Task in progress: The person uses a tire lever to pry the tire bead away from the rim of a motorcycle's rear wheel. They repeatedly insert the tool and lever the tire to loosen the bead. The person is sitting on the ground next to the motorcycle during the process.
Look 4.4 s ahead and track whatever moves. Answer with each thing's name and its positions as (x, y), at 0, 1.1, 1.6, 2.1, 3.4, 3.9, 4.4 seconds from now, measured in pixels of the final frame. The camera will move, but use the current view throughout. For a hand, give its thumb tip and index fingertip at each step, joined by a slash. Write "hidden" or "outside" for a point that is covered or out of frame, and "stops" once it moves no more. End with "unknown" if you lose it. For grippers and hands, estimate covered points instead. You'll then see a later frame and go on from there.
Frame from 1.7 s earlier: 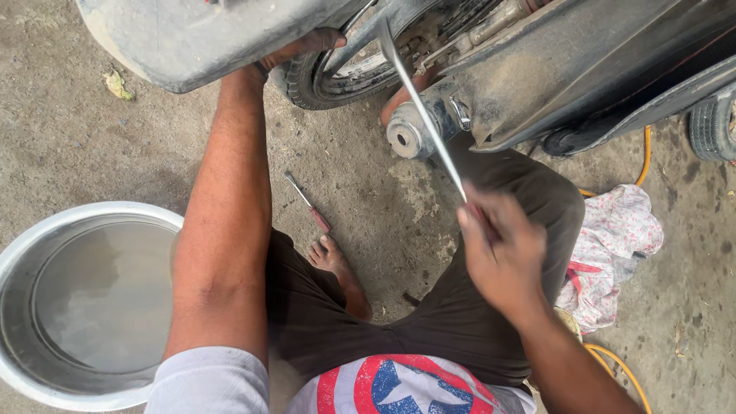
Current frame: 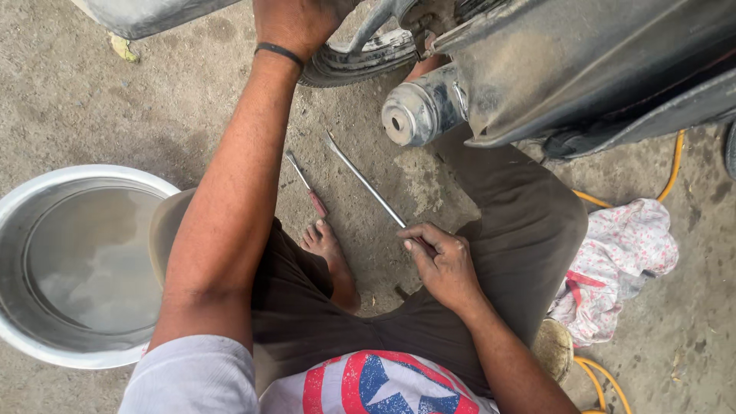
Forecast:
long tire lever with red handle: (379, 200) (358, 196) stops
right hand: (408, 244)/(403, 235) (358, 127)/(364, 108) (341, 58)/(364, 25) (330, 53)/(339, 19) unknown

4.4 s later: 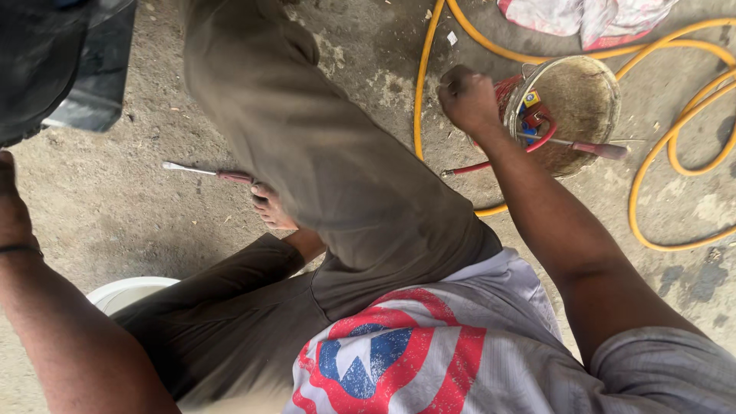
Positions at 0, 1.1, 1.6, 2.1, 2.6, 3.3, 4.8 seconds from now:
left hand: (28, 157)/(15, 154) (178, 208)/(162, 196) (277, 231)/(268, 223) (290, 210)/(283, 205) (208, 212)/(212, 208) (175, 219)/(176, 204) (185, 230)/(188, 224)
right hand: (447, 83)/(449, 77) (462, 142)/(463, 136) (306, 190)/(319, 178) (334, 188)/(335, 191) outside/(566, 2) (482, 63)/(478, 62) (438, 116)/(438, 119)

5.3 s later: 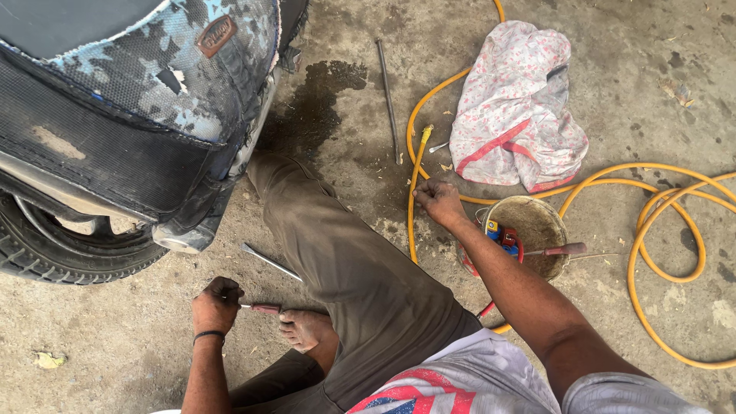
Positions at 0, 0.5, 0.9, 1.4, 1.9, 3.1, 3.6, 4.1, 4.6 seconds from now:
small dirty red and white tool bucket: (517, 239) (517, 239) (490, 185) (496, 191) stops
long screwdriver with maroon handle: (547, 251) (547, 251) (547, 251) (547, 251) (547, 251) (487, 279) (485, 280) (485, 280) (472, 293)
short red hose: (517, 255) (517, 255) (517, 255) (517, 255) (519, 179) (505, 212) stops
left hand: (238, 290)/(236, 289) (218, 284)/(214, 285) (230, 269)/(228, 270) (234, 280)/(222, 287) (228, 297)/(213, 294) (243, 301)/(235, 283) (238, 296)/(229, 275) (208, 314)/(197, 311) (233, 305)/(227, 304)
right hand: (416, 193)/(419, 195) (470, 186)/(483, 190) (456, 228)/(461, 219) (486, 224)/(484, 195) (485, 215)/(482, 195) (475, 252)/(480, 255) (445, 218)/(455, 212) (414, 269)/(409, 253) (430, 275)/(430, 265)

